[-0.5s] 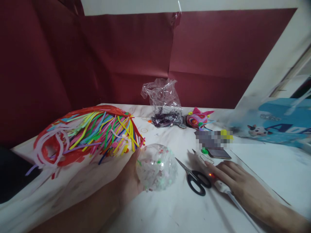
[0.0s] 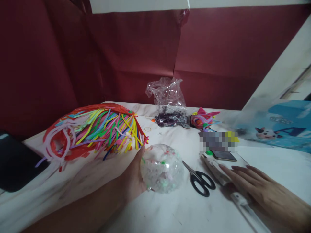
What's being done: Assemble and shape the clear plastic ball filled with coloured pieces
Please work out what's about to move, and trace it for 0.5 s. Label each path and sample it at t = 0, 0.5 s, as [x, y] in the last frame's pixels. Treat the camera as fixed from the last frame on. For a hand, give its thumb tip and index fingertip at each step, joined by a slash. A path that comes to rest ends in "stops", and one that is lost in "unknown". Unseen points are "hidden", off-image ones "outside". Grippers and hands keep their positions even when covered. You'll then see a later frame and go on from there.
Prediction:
white hot glue gun: [224, 180] [216, 180]
right hand: [235, 183]/[213, 166] [216, 189]/[202, 157]

